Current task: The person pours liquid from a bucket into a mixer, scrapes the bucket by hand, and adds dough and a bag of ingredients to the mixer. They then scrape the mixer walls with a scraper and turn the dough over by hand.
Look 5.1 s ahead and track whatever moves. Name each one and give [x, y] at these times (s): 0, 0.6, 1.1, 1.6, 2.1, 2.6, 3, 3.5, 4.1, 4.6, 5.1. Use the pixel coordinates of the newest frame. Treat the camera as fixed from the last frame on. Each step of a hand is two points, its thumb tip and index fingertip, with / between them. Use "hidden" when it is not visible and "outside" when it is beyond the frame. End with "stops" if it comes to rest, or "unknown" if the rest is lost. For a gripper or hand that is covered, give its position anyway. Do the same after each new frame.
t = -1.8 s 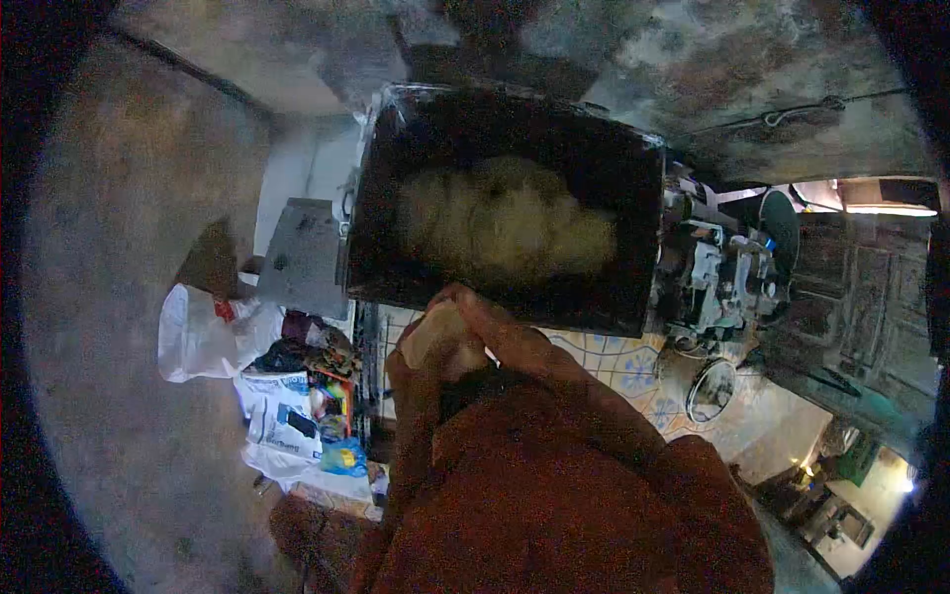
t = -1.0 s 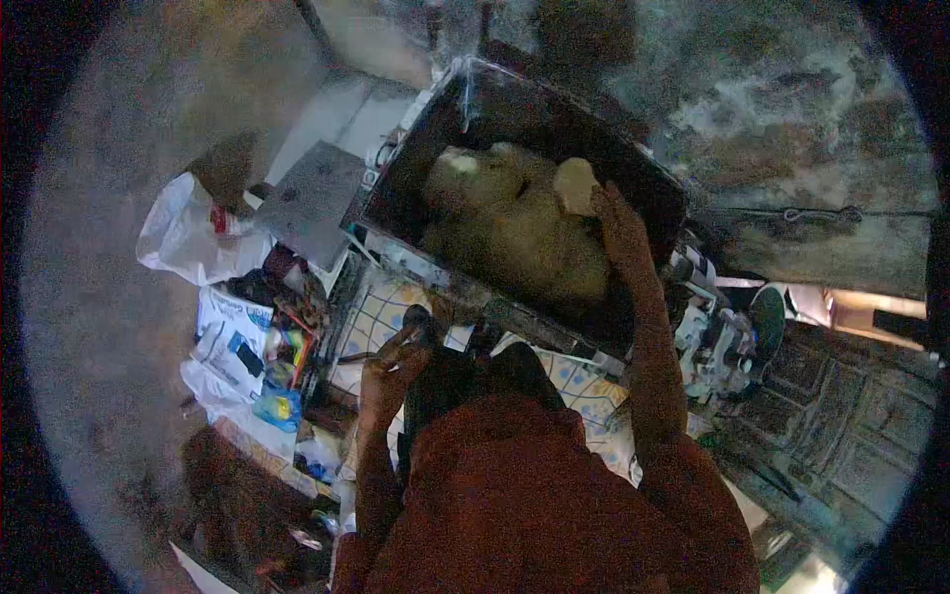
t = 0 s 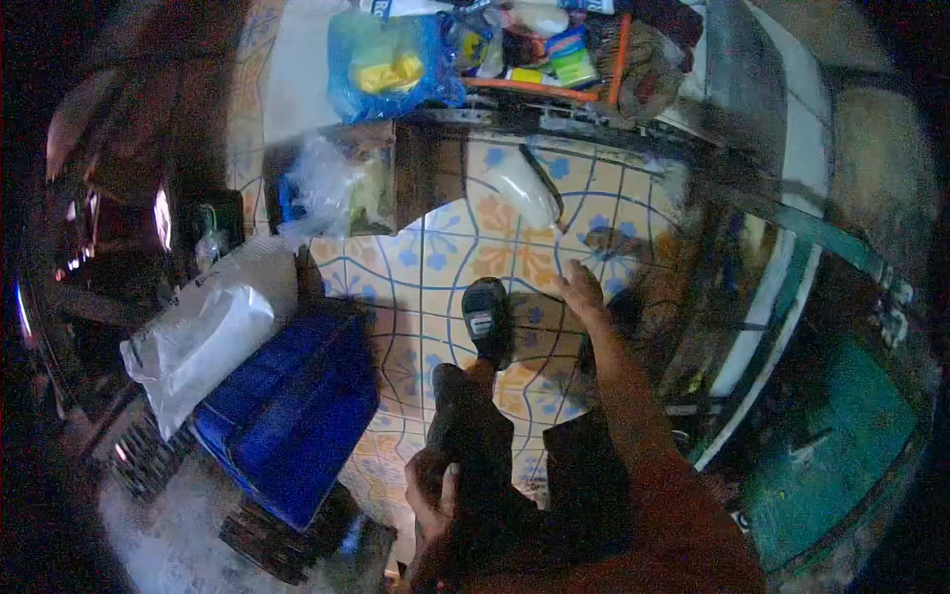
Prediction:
clear plastic ingredient bag: [522, 186] [528, 223] [690, 553] hidden hidden hidden hidden hidden hidden hidden hidden
left hand: [452, 464]/[428, 448] [449, 460]/[421, 441] outside/[702, 528] unknown
right hand: [555, 274]/[570, 256] [545, 235]/[544, 230] outside/[738, 537] unknown

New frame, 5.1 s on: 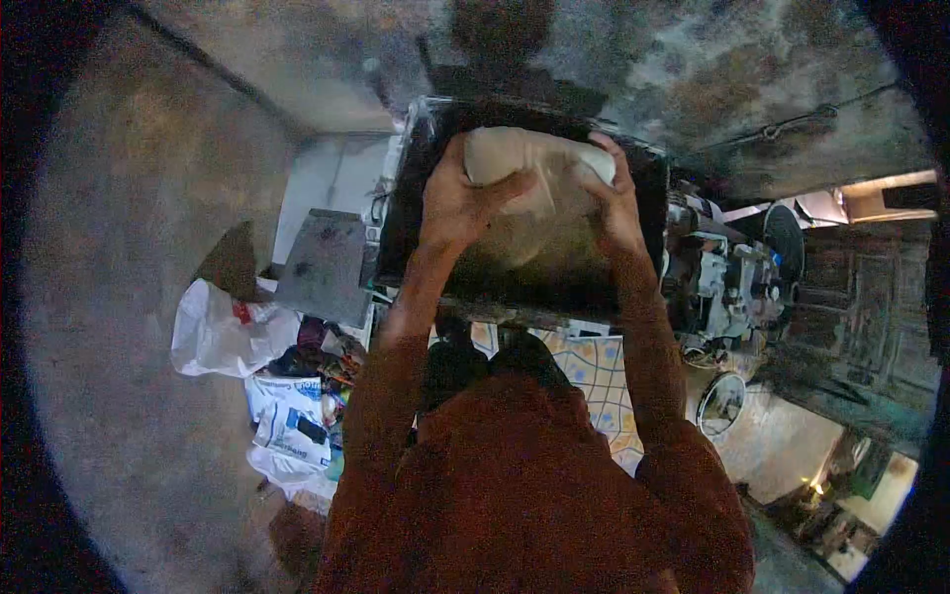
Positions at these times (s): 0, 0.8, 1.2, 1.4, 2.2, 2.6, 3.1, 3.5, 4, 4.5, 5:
clear plastic ingredient bag: [537, 165] [595, 180] [488, 151] [471, 146] [627, 178] [624, 180] [517, 162] [488, 176] [609, 210] [638, 219] [528, 192]
left hand: [528, 173]/[490, 140] [582, 182]/[556, 148] [480, 152]/[456, 131] [461, 146]/[439, 125] [620, 183]/[584, 151] [624, 182]/[589, 153] [500, 169]/[473, 134] [474, 184]/[451, 153] [589, 215]/[569, 172] [621, 217]/[591, 179] [510, 194]/[484, 166]
right hand: [574, 163]/[588, 140] [624, 180]/[626, 163] [519, 151]/[522, 133] [504, 145]/[504, 128] [646, 165]/[645, 155] [642, 174]/[644, 169] [541, 170]/[547, 140] [512, 173]/[519, 150] [631, 204]/[632, 191] [669, 218]/[672, 209] [567, 200]/[569, 176]

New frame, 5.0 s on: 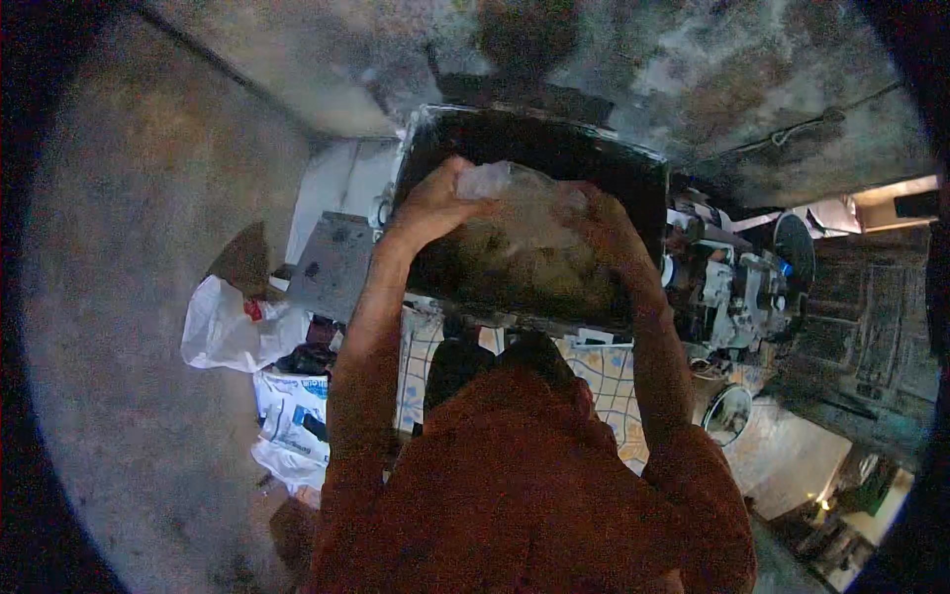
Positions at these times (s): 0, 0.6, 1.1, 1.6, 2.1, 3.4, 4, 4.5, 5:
clear plastic ingredient bag: [520, 200] [474, 193] [600, 228] [609, 237] [557, 216] [467, 201] [509, 198] [527, 175] [535, 184]
left hand: [500, 203]/[478, 175] [456, 218]/[441, 164] [572, 254]/[572, 182] [567, 221]/[585, 185] [542, 219]/[557, 169] [432, 191]/[427, 182] [461, 199]/[459, 200] [470, 164]/[463, 159] [488, 154]/[475, 174]
right hand: [558, 209]/[562, 185] [522, 193]/[526, 183] [641, 233]/[642, 228] [642, 251]/[646, 239] [576, 236]/[580, 220] [525, 224]/[523, 204] [555, 172]/[555, 156] [607, 179]/[597, 167] [608, 190]/[600, 179]

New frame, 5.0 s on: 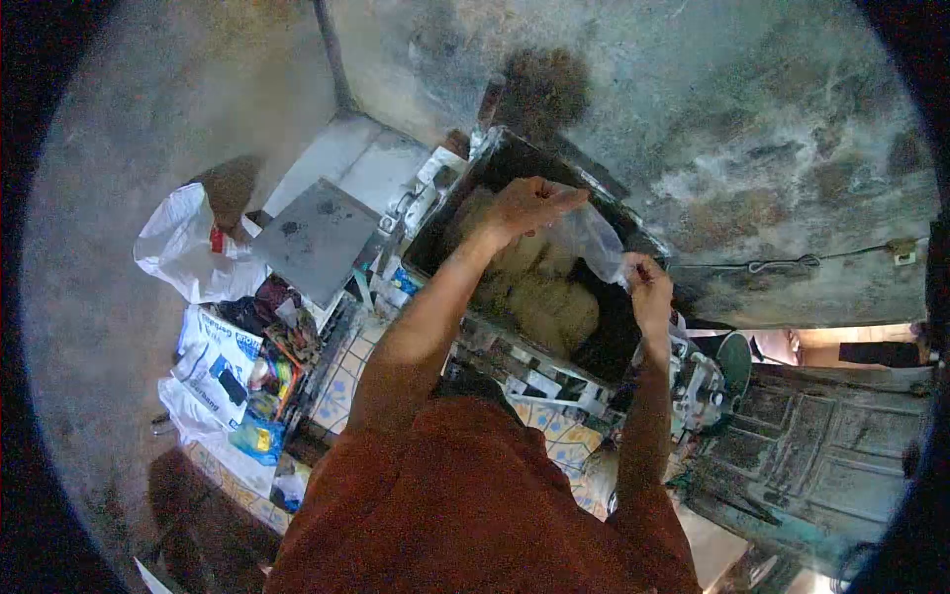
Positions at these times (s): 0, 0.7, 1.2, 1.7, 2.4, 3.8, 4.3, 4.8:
clear plastic ingredient bag: [588, 236] [582, 232] [611, 226] [618, 226] [582, 238] [586, 203] [533, 238] [326, 414]
left hand: [576, 199]/[549, 209] [553, 198]/[540, 188] [585, 266]/[582, 254] [556, 257]/[560, 245] [573, 203]/[562, 196] [555, 193]/[550, 188] [540, 293]/[515, 244] [339, 446]/[321, 427]
right hand: [633, 263]/[631, 252] [628, 264]/[631, 262] [637, 262]/[633, 257] [651, 259]/[653, 253] [631, 275]/[633, 266] [627, 261]/[630, 248] [570, 287]/[581, 253] [346, 428]/[316, 398]

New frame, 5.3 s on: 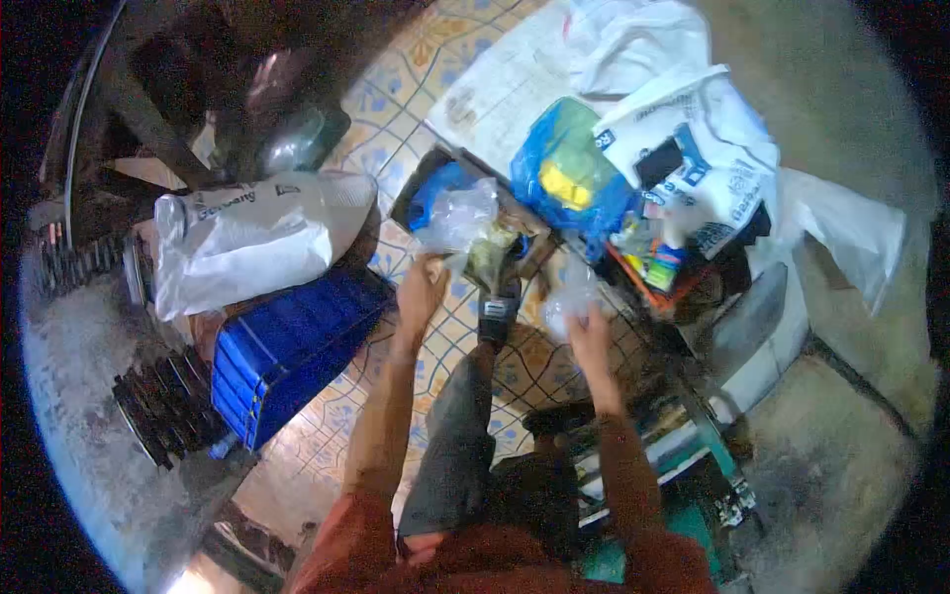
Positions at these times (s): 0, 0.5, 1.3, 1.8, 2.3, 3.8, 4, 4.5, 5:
clear plastic ingredient bag: [570, 298] [445, 236] [454, 220] [445, 219] [447, 212] hidden hidden hidden hidden
left hand: [452, 271]/[438, 257] [414, 190]/[410, 198] [411, 206]/[399, 190] [456, 244]/[461, 213] [474, 202]/[460, 199] [602, 410]/[597, 401] [687, 488]/[688, 474] [731, 589]/[742, 573] [733, 588]/[743, 568]
right hand: [569, 309]/[578, 297] [466, 237]/[451, 217] [479, 217]/[485, 199] [470, 232]/[467, 225] [512, 252]/[507, 236] [657, 508]/[647, 509] [650, 585]/[651, 582] outside outside

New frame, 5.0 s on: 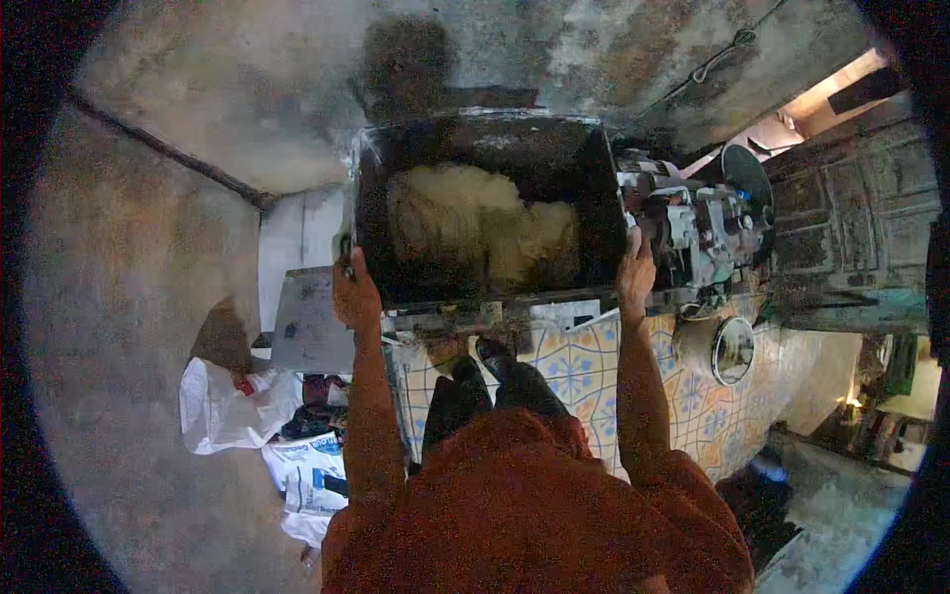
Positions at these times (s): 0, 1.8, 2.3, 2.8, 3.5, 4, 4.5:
metal scraper with orange handle: hidden hidden [344, 402] [344, 402] [336, 402] [314, 393] [499, 244]
left hand: [360, 246]/[345, 251] [361, 254]/[348, 253] [320, 289]/[323, 282] [353, 405]/[354, 407] [354, 407]/[345, 410] [356, 419]/[349, 412] [431, 360]/[416, 343]
right hand: [635, 227]/[637, 228] [671, 243]/[647, 226] [630, 228]/[644, 214] [495, 307]/[504, 283] [512, 268]/[523, 243] [460, 339]/[465, 320] [516, 301]/[521, 280]

